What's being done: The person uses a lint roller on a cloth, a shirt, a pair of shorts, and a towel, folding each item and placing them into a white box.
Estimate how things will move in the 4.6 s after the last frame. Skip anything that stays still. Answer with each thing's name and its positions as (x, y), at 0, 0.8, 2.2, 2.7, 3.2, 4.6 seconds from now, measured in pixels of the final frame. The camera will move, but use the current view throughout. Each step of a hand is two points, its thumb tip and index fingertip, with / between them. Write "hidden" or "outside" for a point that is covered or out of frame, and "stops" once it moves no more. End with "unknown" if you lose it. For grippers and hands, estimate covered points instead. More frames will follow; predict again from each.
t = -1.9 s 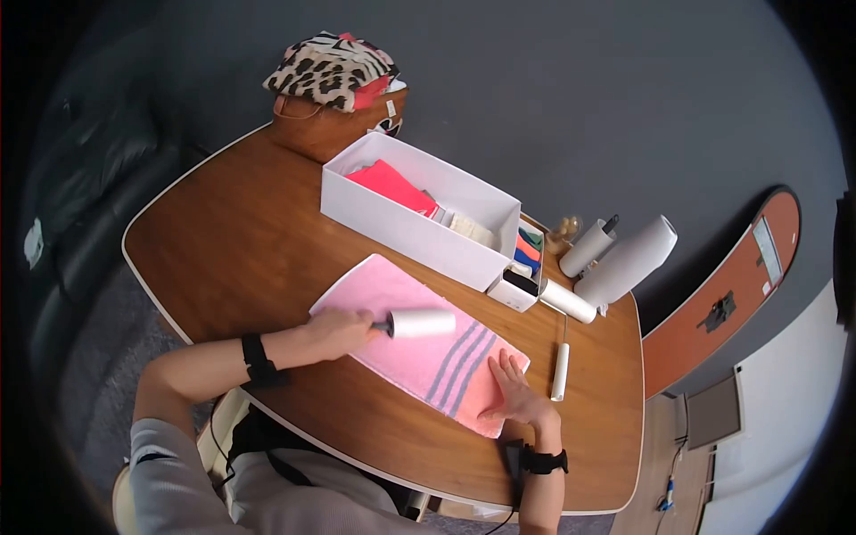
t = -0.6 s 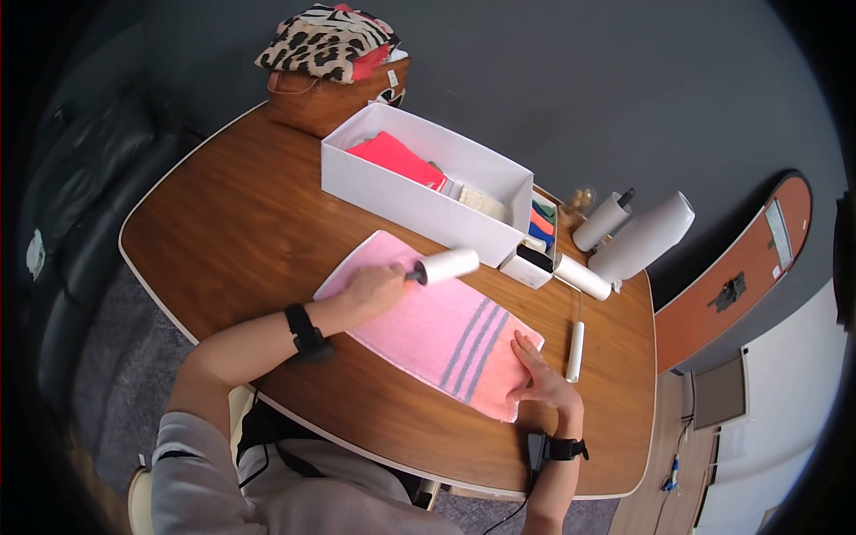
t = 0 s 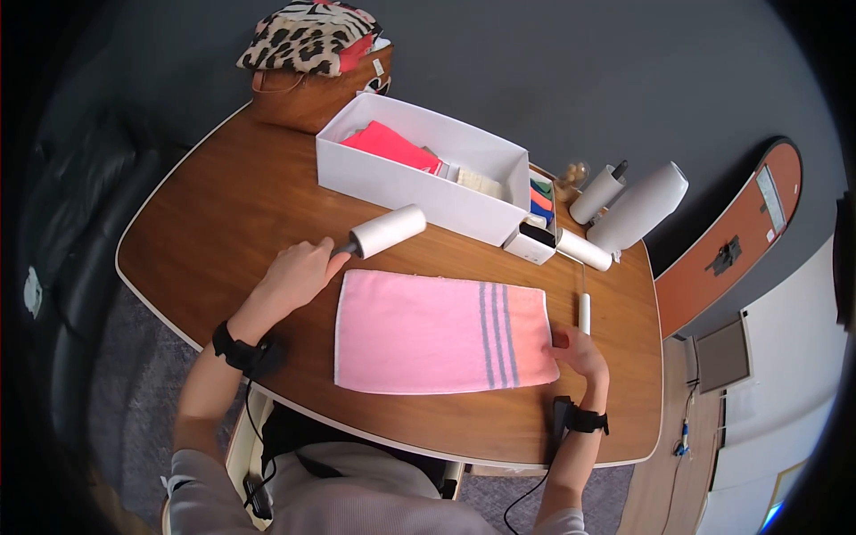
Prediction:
white lint roller with gray handle: (379, 235) (360, 190) (404, 241) (405, 242) (401, 232) (401, 256)
pink towel with gray stripes: (448, 333) (378, 315) (378, 327) (368, 322) (367, 322) (439, 335)
left hand: (344, 257)/(321, 261) (324, 214)/(310, 242) (358, 287)/(368, 276) (359, 285)/(366, 275) (359, 278)/(365, 272) (356, 292)/(363, 285)
right hand: (545, 357)/(553, 337) (464, 321)/(460, 294) (389, 334)/(409, 288) (336, 386)/(350, 321) (355, 367)/(349, 326) (551, 364)/(556, 349)

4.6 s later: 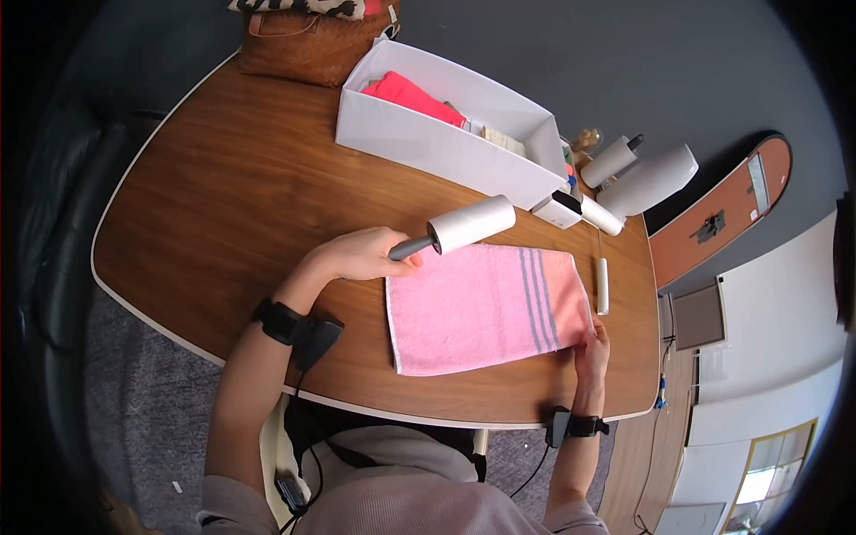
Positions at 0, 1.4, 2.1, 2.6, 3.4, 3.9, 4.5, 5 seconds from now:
white lint roller with gray handle: (459, 229) (492, 251) (497, 271) (447, 170) (486, 134) (316, 86) (391, 217) (393, 234)
pink towel with gray stripes: (488, 308) (519, 322) (538, 321) (533, 293) (551, 281) (429, 235) (411, 269) (433, 321)
left hand: (410, 272)/(412, 262) (444, 296)/(443, 296) (460, 343)/(468, 295) (413, 242)/(400, 238) (470, 272)/(446, 270) (293, 161)/(277, 164) (344, 274)/(346, 256) (345, 283)/(331, 269)
right hand: (583, 328)/(587, 314) (618, 296)/(605, 301) (622, 236)/(605, 229) (634, 241)/(618, 232) (654, 205)/(637, 190) (536, 121)/(520, 117) (509, 216)/(512, 204) (541, 305)/(537, 302)

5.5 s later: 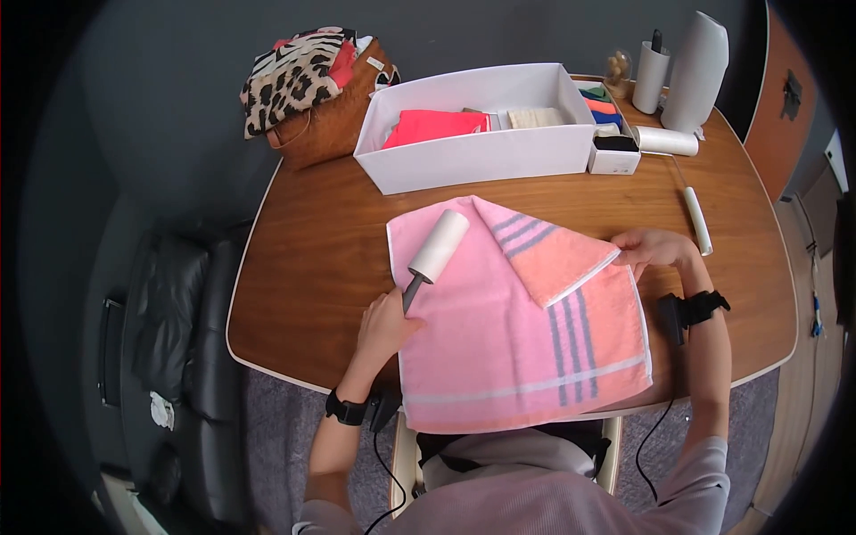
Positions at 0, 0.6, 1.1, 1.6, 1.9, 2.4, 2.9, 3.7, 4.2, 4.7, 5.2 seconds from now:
white lint roller with gray handle: (432, 255) (362, 136) (323, 64) (426, 228) (470, 262) (430, 234) (546, 235) (416, 207) (506, 265) (423, 232) (502, 309)
pink towel with gray stripes: (515, 321) (562, 240) (580, 136) (551, 271) (553, 275) (547, 274) (539, 264) stops
left hand: (420, 319)/(402, 306) (422, 219)/(391, 216) (405, 152)/(366, 149) (430, 298)/(411, 296) (445, 299)/(429, 305) (415, 271)/(395, 281) (516, 273)/(494, 276) (408, 243)/(388, 256) (489, 309)/(464, 313) (415, 272)/(395, 280) (470, 347)/(448, 340)
right hand: (614, 260)/(607, 263) (704, 183)/(685, 186) (740, 130)/(720, 135) (653, 297)/(656, 300) (667, 311)/(678, 288) (572, 310)/(574, 243) (554, 296)/(578, 234) (591, 315)/(594, 237) unknown

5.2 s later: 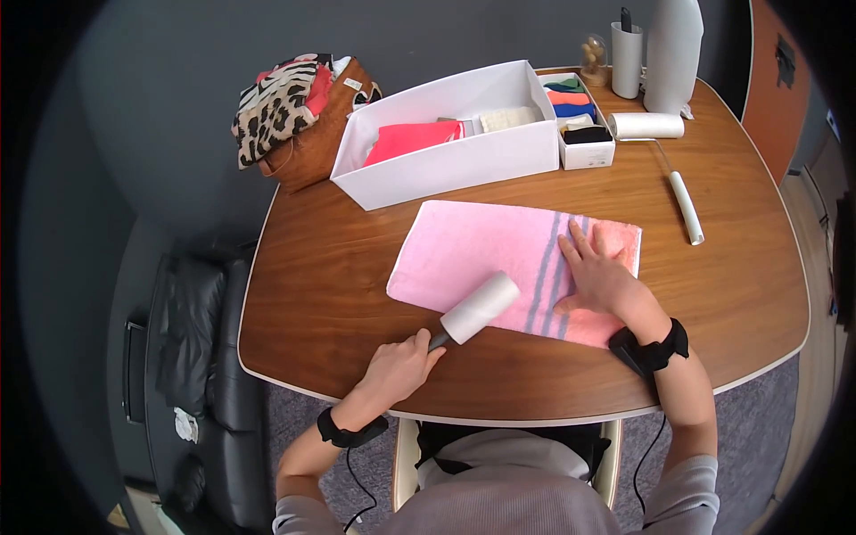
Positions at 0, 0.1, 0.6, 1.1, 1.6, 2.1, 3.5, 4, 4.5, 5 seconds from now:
white lint roller with gray handle: (471, 316) (459, 310) (396, 272) (489, 273) (420, 238) (577, 258) (506, 242) (566, 341) (459, 275) (511, 357)
pink towel with gray stripes: (511, 270) (511, 270) (511, 270) (511, 270) (511, 270) (511, 270) (489, 278) (489, 276) stops
left hand: (441, 353)/(419, 346) (436, 350)/(414, 347) (387, 317)/(370, 319) (465, 319)/(444, 319) (420, 280)/(402, 288) (557, 306)/(532, 306) (491, 287)/(471, 292) (515, 359)/(504, 341) (437, 316)/(421, 314) (468, 372)/(452, 362)

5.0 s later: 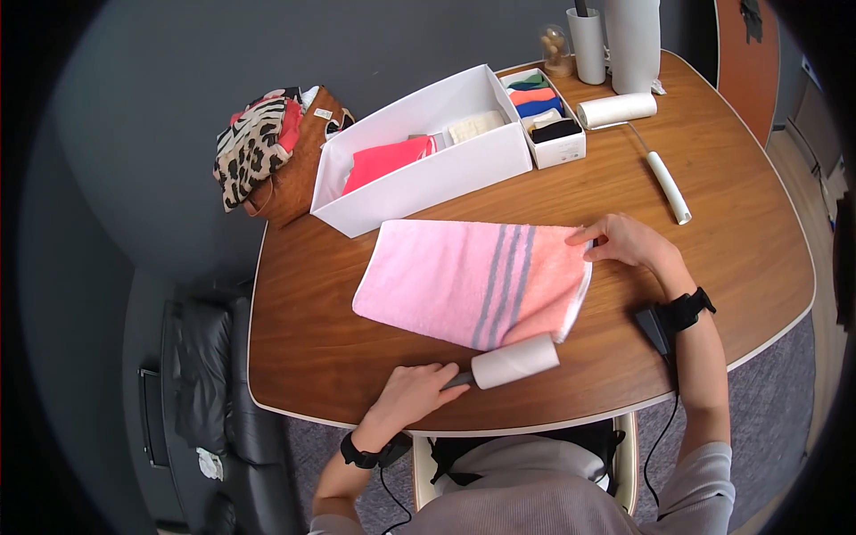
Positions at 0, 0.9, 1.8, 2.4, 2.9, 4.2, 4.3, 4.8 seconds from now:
white lint roller with gray handle: (504, 365) (439, 333) (419, 316) (274, 274) (438, 234) (471, 242) (509, 270) (400, 260)
pink towel with gray stripes: (473, 282) (473, 283) (486, 282) (496, 308) (510, 288) (503, 269) stops
left hand: (463, 386)/(446, 378) (418, 368)/(403, 363) (388, 333)/(380, 318) (330, 305)/(328, 294) (421, 277)/(402, 277) (456, 286)/(438, 296) (482, 310)/(462, 316) (401, 301)/(382, 313)
right hand: (588, 258)/(575, 241) (589, 258)/(574, 241) (568, 347)/(565, 311) (642, 229)/(631, 221) (586, 233)/(585, 191) (554, 311)/(548, 234) (555, 311)/(550, 233) unknown

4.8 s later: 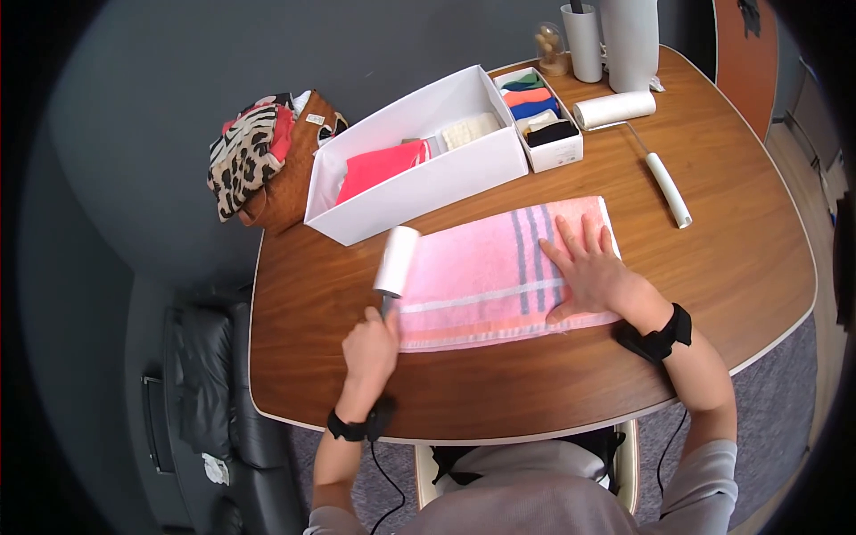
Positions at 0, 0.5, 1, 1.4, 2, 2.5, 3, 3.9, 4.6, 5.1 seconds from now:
white lint roller with gray handle: (395, 270) (393, 299) (406, 327) (444, 302) (436, 288) (453, 242) (485, 246) (600, 183) (563, 208) (605, 185)
left hand: (397, 312)/(379, 324) (392, 340)/(377, 350) (404, 370)/(388, 379) (438, 348)/(416, 352) (434, 332)/(418, 342) (449, 288)/(461, 311) (452, 312)/(434, 254) (474, 342)/(445, 268) (476, 340)/(449, 258) (478, 338)/(449, 259)

